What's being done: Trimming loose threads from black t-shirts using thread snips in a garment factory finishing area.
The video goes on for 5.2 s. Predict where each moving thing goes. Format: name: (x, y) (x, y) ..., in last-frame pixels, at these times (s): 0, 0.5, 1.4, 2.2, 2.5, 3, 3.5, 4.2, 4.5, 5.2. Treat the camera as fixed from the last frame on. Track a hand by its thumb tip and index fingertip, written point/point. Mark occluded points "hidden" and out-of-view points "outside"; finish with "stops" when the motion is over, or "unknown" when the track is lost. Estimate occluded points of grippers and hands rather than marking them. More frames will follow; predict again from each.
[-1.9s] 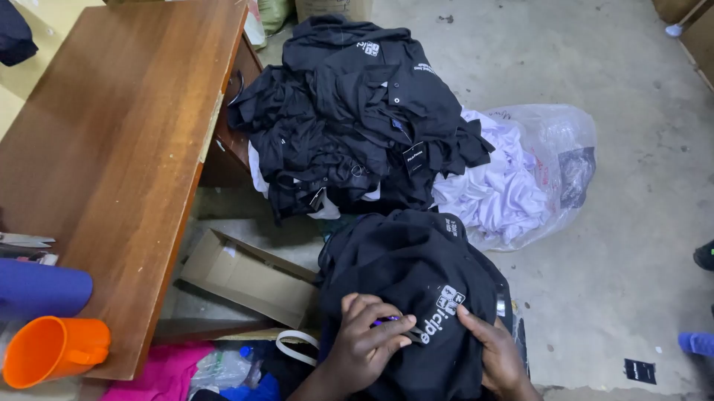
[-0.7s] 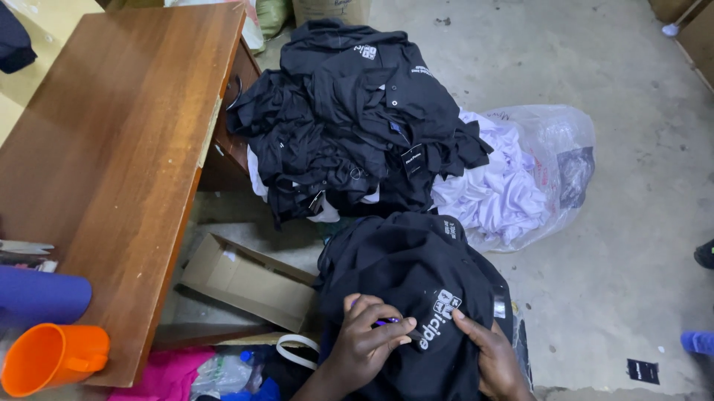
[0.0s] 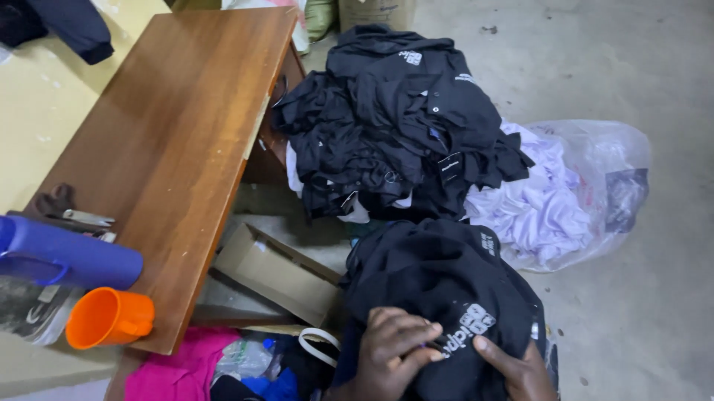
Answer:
left hand: (444, 351)/(438, 328) (446, 340)/(438, 323) (455, 342)/(447, 321) (456, 346)/(449, 322) (457, 345)/(449, 322) (455, 345)/(449, 321) (453, 344)/(447, 323) stops
right hand: (477, 337)/(488, 300) (490, 307)/(502, 286) (486, 317)/(495, 293) (486, 319)/(495, 295) (485, 319)/(493, 295) (486, 318)/(492, 292) (481, 322)/(488, 296) (481, 322)/(497, 299) (479, 321)/(486, 297) (473, 322)/(486, 295)

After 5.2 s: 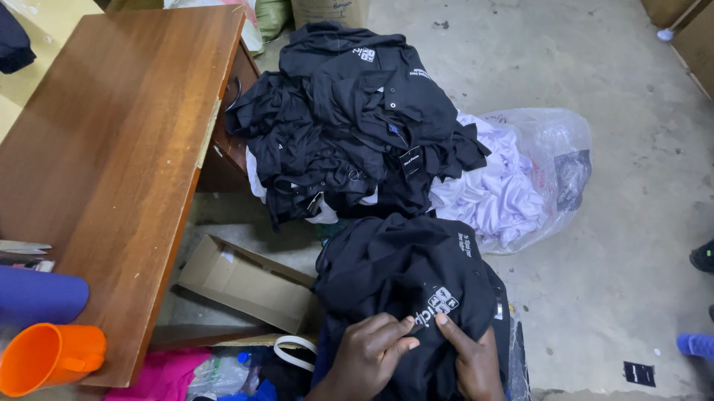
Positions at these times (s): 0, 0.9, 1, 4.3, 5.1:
purple thread snips: (408, 333) (410, 333) (411, 332) (332, 396) (403, 328)
black polo shirt with white logo: (409, 292) (409, 291) (409, 292) (453, 243) (453, 243)
black polo shirt with white logo: (369, 82) (369, 82) (369, 82) (412, 330) (410, 320)
left hand: (417, 340)/(413, 322) (420, 337)/(416, 325) (420, 346)/(419, 324) (375, 389)/(402, 381) (426, 343)/(423, 309)
right hand: (439, 313)/(450, 285) (442, 315)/(455, 287) (444, 316)/(453, 290) (532, 347)/(529, 352) (475, 316)/(462, 285)

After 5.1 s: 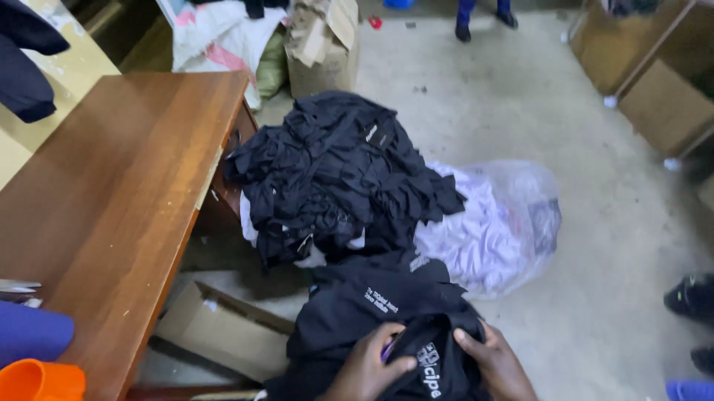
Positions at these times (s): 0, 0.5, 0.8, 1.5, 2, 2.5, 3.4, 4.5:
purple thread snips: (388, 350) (363, 345) (368, 346) outside (381, 347) (374, 332) (381, 341) (383, 344)
left hand: (410, 362)/(406, 331) (393, 348)/(382, 340) (396, 326)/(387, 320) outside/(447, 373) (398, 339)/(397, 311) (394, 333)/(381, 302) (387, 354)/(402, 334) (395, 358)/(401, 345)
right hand: (452, 332)/(440, 306) (438, 347)/(440, 323) (430, 372)/(421, 331) (445, 316)/(435, 304) (428, 315)/(420, 304) (430, 347)/(425, 316) (424, 333)/(420, 310) (412, 341)/(404, 322)

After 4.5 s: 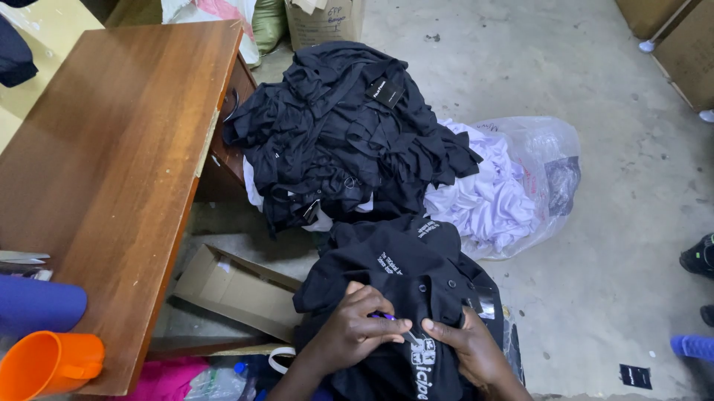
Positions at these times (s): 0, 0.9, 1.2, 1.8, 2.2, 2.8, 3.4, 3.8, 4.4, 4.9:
left hand: (404, 337)/(411, 325) (409, 341)/(412, 325) (413, 350)/(416, 333) (410, 341)/(412, 323) (414, 342)/(417, 327) (411, 341)/(414, 325) stops
right hand: (422, 319)/(414, 299) (426, 314)/(419, 292) (435, 308)/(427, 292) (434, 310)/(430, 288) (433, 309)/(428, 290) (434, 310)/(427, 289) (430, 313)/(421, 293) (428, 317)/(417, 300) (432, 313)/(427, 287) (432, 313)/(427, 290)

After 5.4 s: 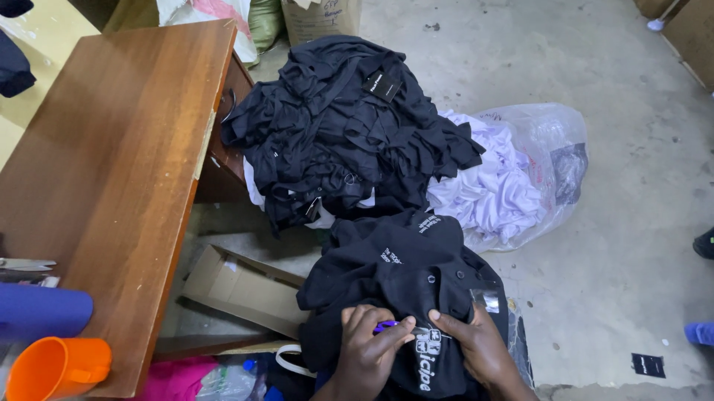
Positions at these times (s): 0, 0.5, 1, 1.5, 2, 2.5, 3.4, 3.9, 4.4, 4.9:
purple thread snips: (393, 327) (400, 356) (417, 352) (406, 348) (401, 346) (392, 327) (385, 330) (389, 335) (386, 329) (384, 331)
left hand: (412, 332)/(413, 320) (418, 357)/(408, 332) (421, 359)/(420, 337) (419, 347)/(412, 329) (413, 344)/(406, 326) (407, 344)/(409, 321) (400, 345)/(401, 322) (404, 344)/(406, 329) (402, 335)/(400, 319) (400, 341)/(400, 325)
right hand: (430, 310)/(427, 287) (438, 304)/(433, 286) (435, 305)/(431, 292) (439, 305)/(434, 291) (436, 306)/(435, 287) (439, 309)/(436, 286) (445, 303)/(441, 277) stops

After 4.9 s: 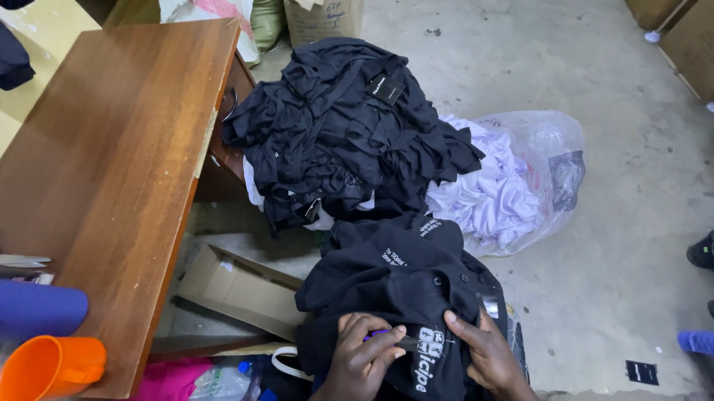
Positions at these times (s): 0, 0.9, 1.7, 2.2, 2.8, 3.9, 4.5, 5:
purple thread snips: (387, 335) (392, 332) (399, 351) (402, 344) (407, 340) (407, 335) (421, 365) (401, 353)
left hand: (403, 346)/(404, 329) (405, 343)/(405, 326) (424, 351)/(407, 330) (426, 345)/(410, 328) (422, 342)/(412, 329) (419, 338)/(409, 328) (436, 368)/(431, 345) (417, 351)/(408, 332)
right hand: (449, 312)/(445, 283) (437, 320)/(442, 288) (453, 300)/(461, 281) (451, 301)/(458, 284) (450, 302)/(456, 283) (448, 303)/(458, 282) (437, 314)/(433, 285) (435, 329)/(441, 285)

